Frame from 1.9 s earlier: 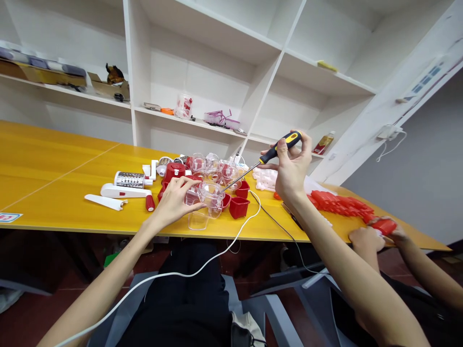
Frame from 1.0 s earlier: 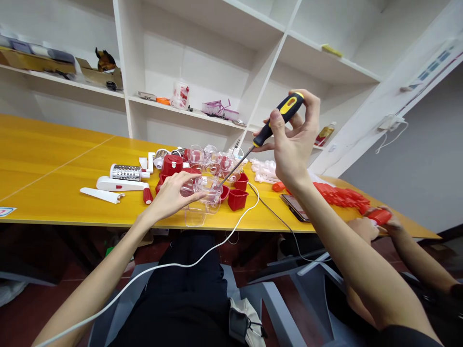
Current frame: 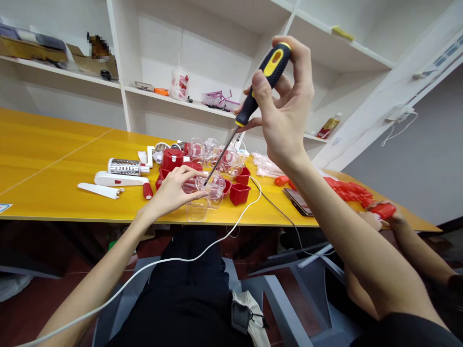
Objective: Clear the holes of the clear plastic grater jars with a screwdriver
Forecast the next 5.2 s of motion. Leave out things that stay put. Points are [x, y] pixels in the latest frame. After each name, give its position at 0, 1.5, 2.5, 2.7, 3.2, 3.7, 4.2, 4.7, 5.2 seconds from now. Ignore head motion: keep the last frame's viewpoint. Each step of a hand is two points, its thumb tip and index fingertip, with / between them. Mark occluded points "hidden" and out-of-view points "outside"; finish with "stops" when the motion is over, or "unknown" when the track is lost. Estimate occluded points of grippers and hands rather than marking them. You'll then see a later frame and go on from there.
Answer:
black and yellow screwdriver: [247, 110] [237, 104] [242, 107] [242, 108] [237, 106] [246, 118] [256, 116] [252, 113] [272, 119]
right hand: [251, 72]/[274, 47] [238, 71]/[254, 42] [252, 59]/[265, 37] [253, 53]/[262, 45] [238, 63]/[256, 41] [254, 84]/[272, 71] [267, 85]/[285, 70] [263, 78]/[286, 51] [289, 91]/[312, 66]

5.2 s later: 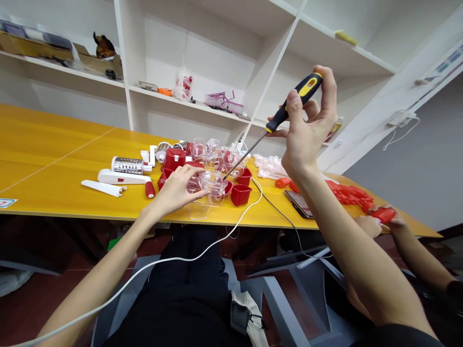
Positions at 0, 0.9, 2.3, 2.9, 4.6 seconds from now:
black and yellow screwdriver: [276, 121] [267, 139] [269, 138] [268, 141] [381, 136]
clear plastic grater jar: [208, 182] [208, 182] [209, 178] [208, 177] [173, 147]
left hand: [209, 192]/[207, 173] [209, 191]/[204, 169] [210, 190]/[207, 165] [210, 190]/[205, 162] [181, 158]/[166, 135]
right hand: [294, 95]/[317, 71] [280, 119]/[294, 112] [286, 115]/[302, 107] [284, 121]/[296, 117] [392, 107]/[413, 64]

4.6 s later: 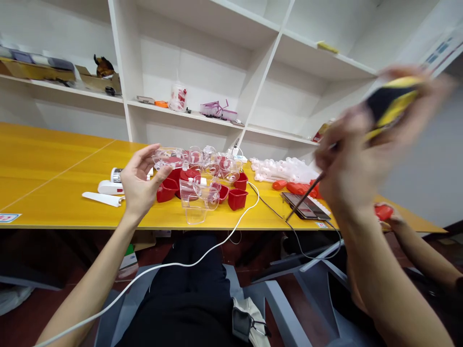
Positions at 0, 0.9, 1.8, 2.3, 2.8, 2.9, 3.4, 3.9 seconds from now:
black and yellow screwdriver: [347, 141] [211, 190] [210, 193] [249, 218] [246, 214] [247, 213] [245, 214] [242, 218]
clear plastic grater jar: [167, 158] [140, 149] [174, 163] [221, 204] [225, 201] [225, 197] [228, 193] [232, 192]
left hand: [174, 168]/[160, 147] [141, 151]/[128, 134] [173, 170]/[163, 149] [217, 221]/[220, 188] [220, 216]/[221, 183] [215, 200]/[218, 178] [223, 205]/[216, 212] [226, 204]/[219, 204]
right hand: [351, 116]/[365, 80] [212, 194]/[206, 177] [211, 197]/[209, 179] [224, 223]/[233, 200] [222, 222]/[224, 198] [223, 219]/[226, 196] [224, 217]/[227, 197] [232, 212]/[228, 198]

